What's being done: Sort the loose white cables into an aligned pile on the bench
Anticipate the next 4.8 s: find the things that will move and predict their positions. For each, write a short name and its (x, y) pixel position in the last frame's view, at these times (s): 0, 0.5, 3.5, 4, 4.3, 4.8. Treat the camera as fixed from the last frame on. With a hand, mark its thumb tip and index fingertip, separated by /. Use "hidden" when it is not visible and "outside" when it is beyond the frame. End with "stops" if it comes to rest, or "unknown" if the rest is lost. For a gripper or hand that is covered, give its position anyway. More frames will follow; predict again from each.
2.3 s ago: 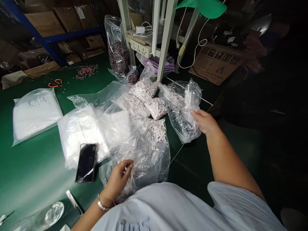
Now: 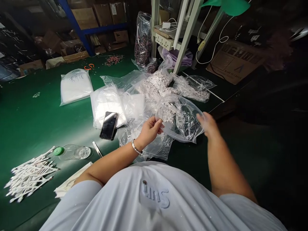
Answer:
crumpled clear plastic bag: (180, 119) (168, 117) hidden hidden hidden hidden
small full bag of white parts: (169, 95) (169, 95) (177, 81) stops
left hand: (164, 119)/(161, 124) (158, 120)/(157, 125) (147, 127)/(147, 132) stops

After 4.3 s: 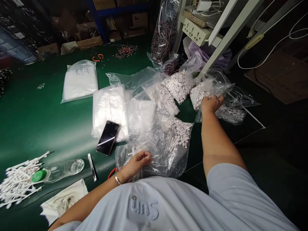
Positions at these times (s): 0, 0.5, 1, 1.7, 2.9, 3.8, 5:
small full bag of white parts: (204, 93) (201, 92) (200, 93) (195, 111) hidden hidden hidden
stained white cloth: (64, 201) (64, 201) (64, 201) (64, 201) (79, 199) (85, 195) (85, 195)
bunch of short white cables: hidden hidden hidden hidden hidden (9, 202) (13, 212)
left hand: (152, 157)/(150, 158) (151, 155)/(150, 157) (151, 153)/(151, 156) (112, 188)/(117, 183) (20, 220)/(9, 212) (12, 208)/(23, 198) (14, 218)/(22, 209)
right hand: (206, 96)/(207, 96) (195, 100)/(208, 94) (200, 99)/(211, 97) (170, 130)/(180, 111) (79, 204)/(77, 199) (22, 211)/(18, 197) (3, 220)/(13, 203)

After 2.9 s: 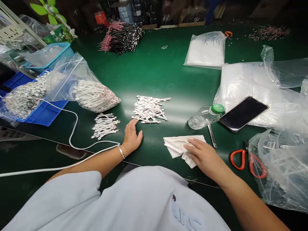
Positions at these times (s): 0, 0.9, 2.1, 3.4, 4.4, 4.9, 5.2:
stained white cloth: (184, 148) (194, 149) stops
bunch of short white cables: hidden (141, 114) (153, 121) (144, 138) (149, 133) (147, 132) (146, 133)
left hand: (140, 131)/(138, 121) (143, 119)/(147, 117) (153, 126)/(155, 124) (149, 135)/(154, 134) unknown
right hand: (188, 153)/(183, 147) (149, 125)/(154, 113) (152, 122)/(152, 115) (140, 147)/(139, 143) (147, 134)/(143, 138) (144, 141)/(149, 137) (150, 133)/(153, 136)

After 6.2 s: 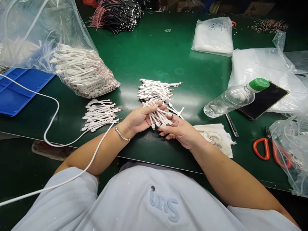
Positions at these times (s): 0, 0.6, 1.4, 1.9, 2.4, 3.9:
bunch of short white cables: (159, 116) (158, 117) (157, 119) (153, 110) (166, 119) (160, 121)
left hand: (158, 107)/(161, 104) (159, 109)/(161, 104) (158, 109)/(161, 107) (158, 106)/(160, 102) (168, 125)/(162, 97) (151, 105)/(162, 103)
right hand: (159, 128)/(159, 120) (162, 120)/(167, 124) (164, 123)/(170, 125) (169, 114)/(170, 129) (161, 131)/(157, 129) (159, 120)/(157, 128)

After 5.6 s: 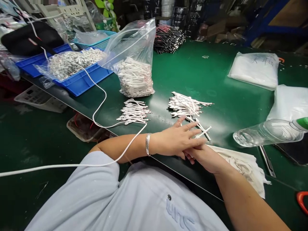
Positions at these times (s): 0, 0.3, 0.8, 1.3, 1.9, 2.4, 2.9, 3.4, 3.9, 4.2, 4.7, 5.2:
bunch of short white cables: (189, 151) (181, 150) (144, 111) hidden hidden hidden hidden hidden hidden hidden hidden hidden
small bunch of short white cables: (201, 128) (201, 128) (201, 128) (205, 130) (189, 122) (200, 127) (191, 134) (190, 134) (191, 133) (191, 134) (195, 134) (185, 134)
left hand: (188, 157)/(205, 149) (174, 146)/(173, 152) (153, 113)/(151, 106) (202, 136)/(205, 132) (202, 127)/(199, 127) (195, 130)/(196, 129) (203, 138)/(196, 140) (197, 138)/(197, 140) (199, 133)/(198, 139) (199, 129)/(201, 139) (198, 150)/(200, 147) (196, 130)/(204, 124)
right hand: (179, 145)/(184, 152) (176, 155)/(178, 158) (170, 155)/(168, 151) (171, 154)/(168, 153) (184, 143)/(189, 152) (201, 124)/(193, 129) (204, 123)/(196, 126) (197, 130)/(198, 123) (203, 129)/(208, 119) (202, 127)/(205, 119) (203, 127)/(202, 124) (191, 146)/(181, 147)

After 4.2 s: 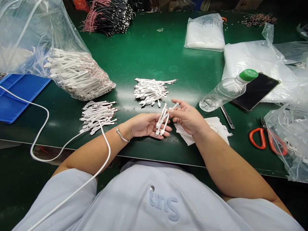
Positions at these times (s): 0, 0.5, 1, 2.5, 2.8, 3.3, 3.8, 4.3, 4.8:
small bunch of short white cables: (163, 119) (165, 119) (155, 123) (158, 123) (155, 121) (155, 117) (156, 119) (155, 132) (104, 112)
left hand: (165, 114)/(171, 123) (168, 136)/(172, 130) (162, 116)/(167, 107) (158, 109)/(159, 107) (154, 107)/(154, 104) (149, 101)/(154, 104) (149, 107)/(155, 103) (151, 135)/(151, 140) (107, 114)/(108, 107)
right hand: (167, 111)/(170, 101) (166, 111)/(167, 107) (158, 137)/(149, 141) (159, 116)/(151, 127) (154, 122)/(154, 129) (157, 116)/(156, 123) (154, 123)/(155, 125) (148, 138)/(157, 142) (147, 137)/(145, 136)

